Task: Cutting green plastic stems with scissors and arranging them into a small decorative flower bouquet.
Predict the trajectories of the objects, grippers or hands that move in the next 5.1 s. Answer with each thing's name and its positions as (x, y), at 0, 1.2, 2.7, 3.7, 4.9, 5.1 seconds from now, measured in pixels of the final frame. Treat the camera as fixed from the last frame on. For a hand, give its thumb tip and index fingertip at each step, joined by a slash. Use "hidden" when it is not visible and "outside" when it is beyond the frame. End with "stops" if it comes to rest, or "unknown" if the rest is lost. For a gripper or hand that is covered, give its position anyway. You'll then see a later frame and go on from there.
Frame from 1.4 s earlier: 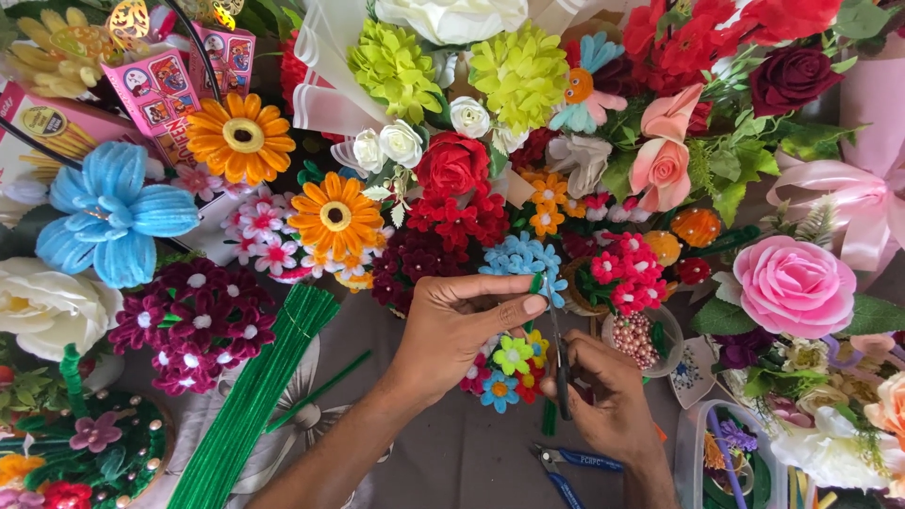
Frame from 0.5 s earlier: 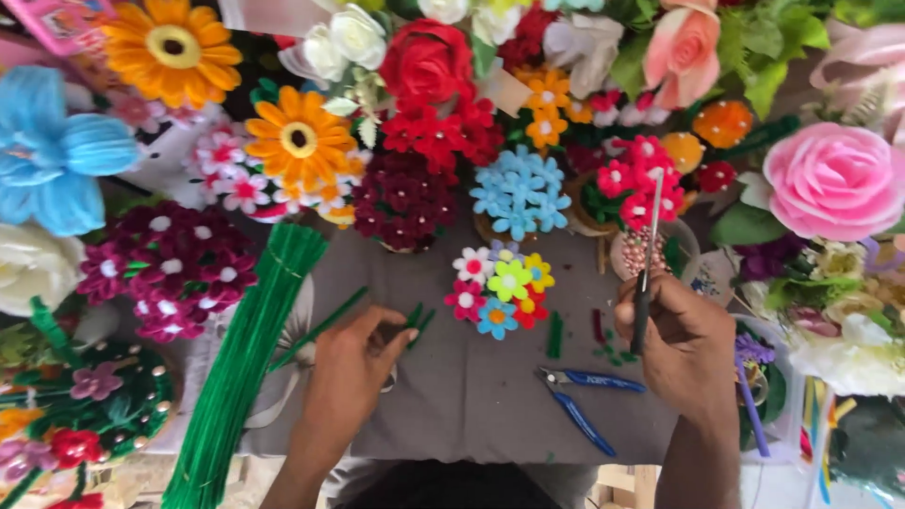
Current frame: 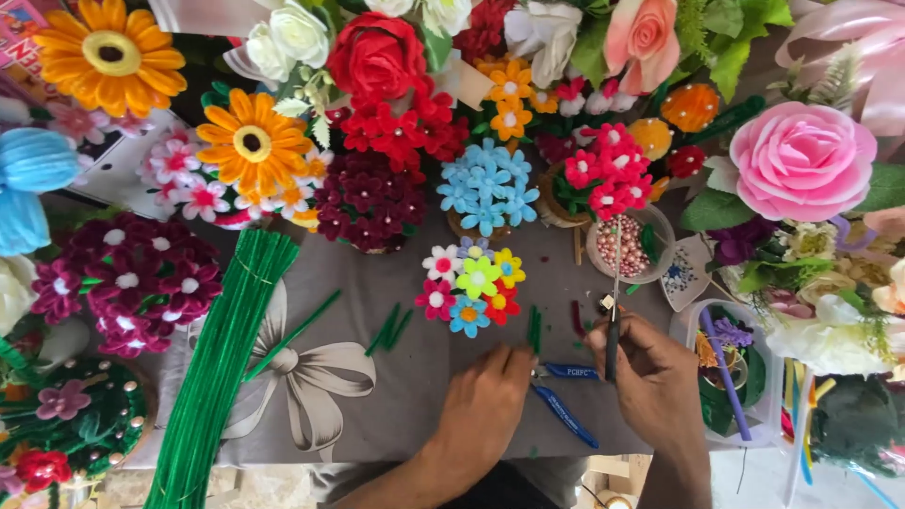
black-handled scissors: (614, 314) (614, 337) (593, 346) (593, 336) (596, 326) (581, 322)
short green stem piece: (532, 329) (577, 352) (534, 365) (530, 343) (504, 315) (510, 320)
left hand: (527, 366)/(526, 362) (571, 371)/(562, 367) (509, 356)/(517, 350) (498, 333)/(507, 327) (480, 321)/(496, 315) (489, 323)/(503, 319)
right hand: (593, 334)/(591, 357) (590, 346)/(588, 349) (542, 374)/(553, 374) (544, 354)/(555, 352) (544, 338)/(550, 330) (535, 344)/(542, 331)

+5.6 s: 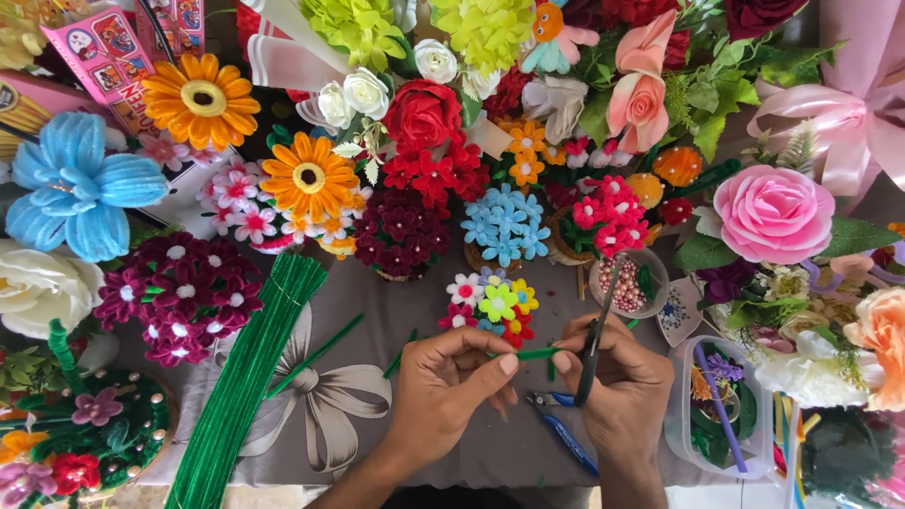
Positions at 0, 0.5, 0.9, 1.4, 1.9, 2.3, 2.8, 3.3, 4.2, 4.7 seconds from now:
black-handled scissors: (595, 336) (596, 297) (575, 293) (561, 274) (561, 270) (561, 270) (563, 270) (576, 275) (566, 276) (566, 277)
short green stem piece: (534, 353) (533, 321) (534, 215) (545, 198) (546, 199) (545, 198) (546, 200) (543, 200) (552, 209) (552, 209)
left hand: (512, 363)/(518, 355) (525, 336)/(529, 331) (519, 247)/(528, 224) (532, 228)/(538, 196) (534, 229)/(540, 197) (534, 230)/(542, 199) (537, 230)/(543, 200) (529, 228)/(539, 205) (536, 235)/(548, 215) (537, 234)/(547, 212)
right hand: (552, 354)/(559, 347) (564, 332)/(562, 317) (559, 323)/(560, 328) (542, 298)/(549, 314) (539, 300)/(549, 311) (543, 303)/(547, 313) (547, 299)/(560, 319) (566, 307)/(559, 313) (557, 305)/(555, 322) (550, 306)/(557, 320)

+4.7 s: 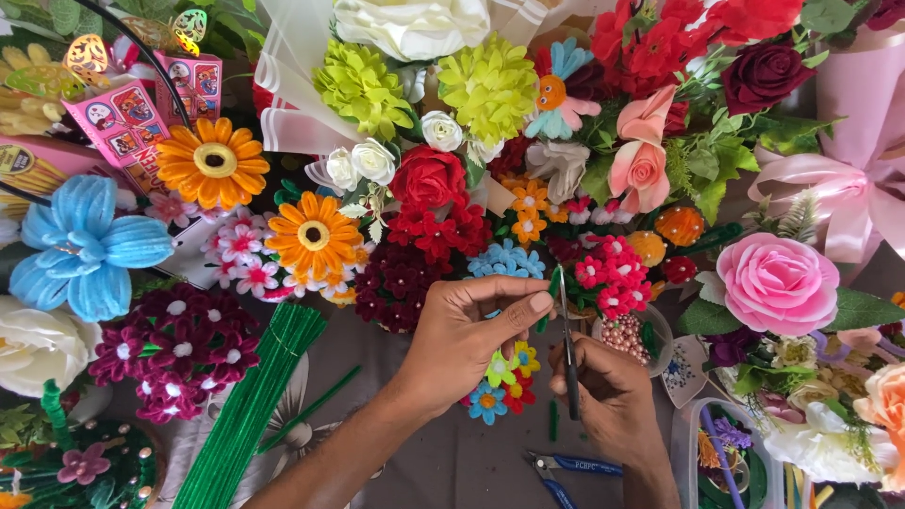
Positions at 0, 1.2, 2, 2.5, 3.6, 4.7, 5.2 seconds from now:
right hand: (552, 377)/(559, 391) (547, 377)/(548, 375) (540, 372)/(566, 385) (536, 371)/(571, 390) (539, 372)/(571, 389) (548, 374)/(546, 376) (536, 374)/(553, 384)

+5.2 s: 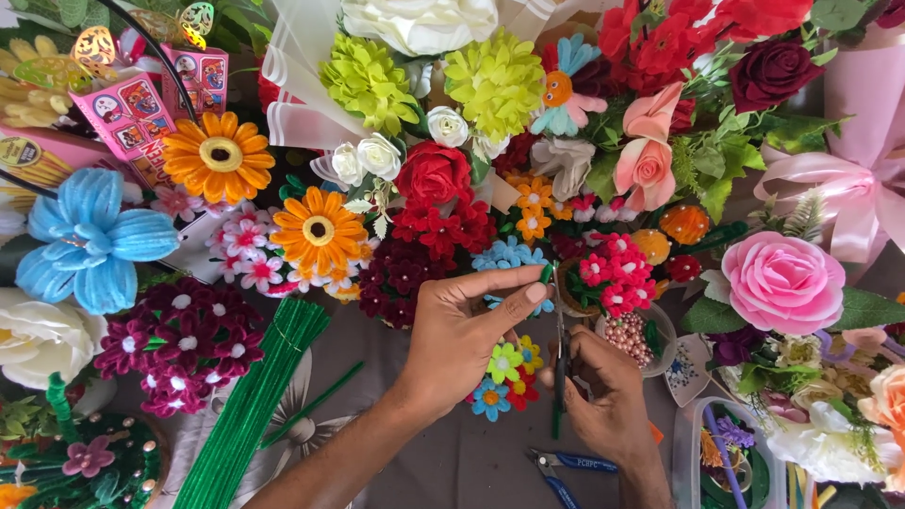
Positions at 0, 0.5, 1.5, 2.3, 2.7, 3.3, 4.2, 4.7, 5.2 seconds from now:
right hand: (540, 371)/(556, 382) (540, 372)/(567, 386) (543, 368)/(573, 389) (552, 375)/(551, 377) (548, 374)/(549, 375) (556, 379)/(548, 378) (558, 385)/(546, 380) (551, 385)/(551, 388) (561, 386)/(553, 398)

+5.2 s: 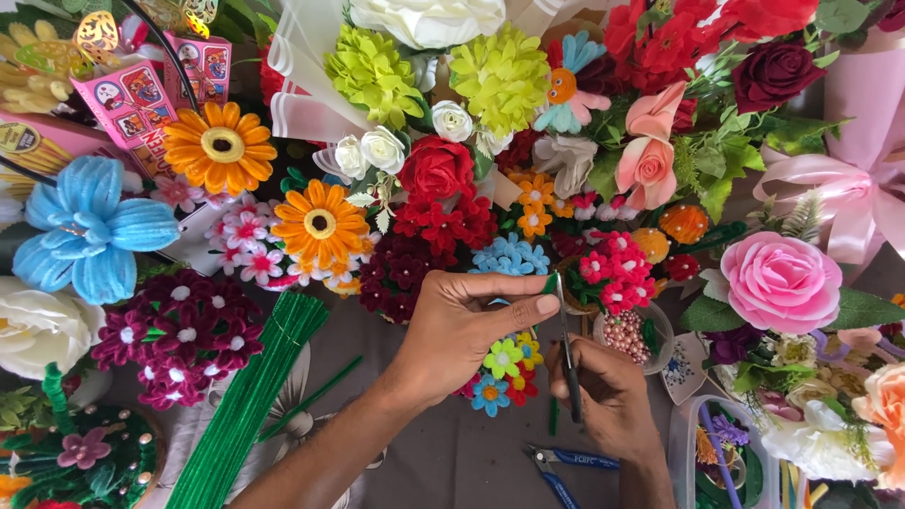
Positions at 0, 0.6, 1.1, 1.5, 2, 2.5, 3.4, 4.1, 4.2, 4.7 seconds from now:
black-handled scissors: (568, 349) (568, 348) (567, 346) (569, 344) (579, 346) (581, 344) (600, 430) (560, 404) (559, 405) (597, 405)
short green stem piece: (550, 284) (550, 283) (548, 283) (549, 282) (527, 266) (436, 326) (403, 397) (396, 402) stops
short green stem piece: (553, 416) (553, 416) (553, 416) (553, 416) (553, 416) (553, 416) (553, 416) (568, 415) (570, 415) (580, 415)
left hand: (539, 313)/(546, 280) (539, 312)/(546, 279) (539, 311)/(545, 279) (538, 311)/(545, 279) (521, 300)/(525, 241) (435, 363)/(429, 323) (399, 415)/(397, 406) (380, 412)/(371, 397) (370, 410)/(361, 395) (358, 422)/(357, 411)
right hand: (563, 382)/(555, 394) (565, 381)/(552, 389) (551, 377)/(558, 389) (554, 375)/(556, 387) (572, 363)/(566, 380) (575, 376)/(565, 380) (589, 461)/(617, 485) (552, 427)/(572, 429) (553, 430)/(570, 437) (587, 431)/(589, 436)

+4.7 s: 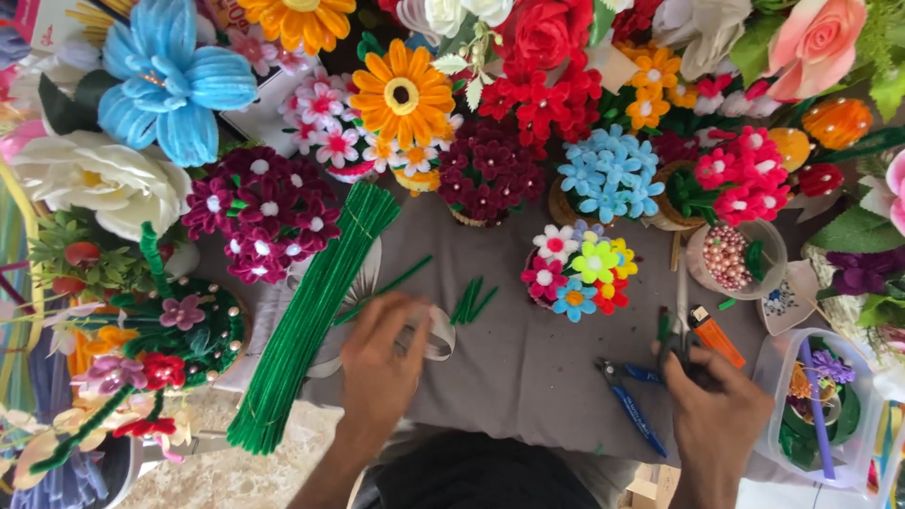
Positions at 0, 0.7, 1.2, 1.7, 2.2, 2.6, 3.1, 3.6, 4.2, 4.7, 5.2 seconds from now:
black-handled scissors: (682, 322) (711, 377) (753, 351) (741, 344) (751, 348) (770, 346) (794, 322) (839, 300) (805, 306) (790, 248) (738, 222)
short green stem piece: (663, 329) (680, 380) (691, 382) (684, 381) (683, 382) (708, 377) (725, 358) (737, 320) (744, 318) (706, 164) (752, 118)
left hand: (428, 313)/(427, 303) (645, 395)/(649, 416) (656, 390)/(650, 407) (650, 387)/(644, 402) (649, 385)/(641, 397) (675, 373)/(674, 386) (697, 357)/(692, 368) (700, 327)/(696, 337) (706, 329)/(708, 325) (675, 204)/(682, 196) (712, 160)/(720, 134)
right hand: (666, 347)/(668, 353) (657, 397)/(655, 405) (698, 373)/(694, 367) (693, 371)/(688, 364) (702, 367)/(690, 374) (711, 366)/(701, 366) (726, 344)/(714, 346) (763, 325)/(738, 310) (730, 315)/(727, 318) (757, 288)/(715, 285) (710, 247)/(693, 266)

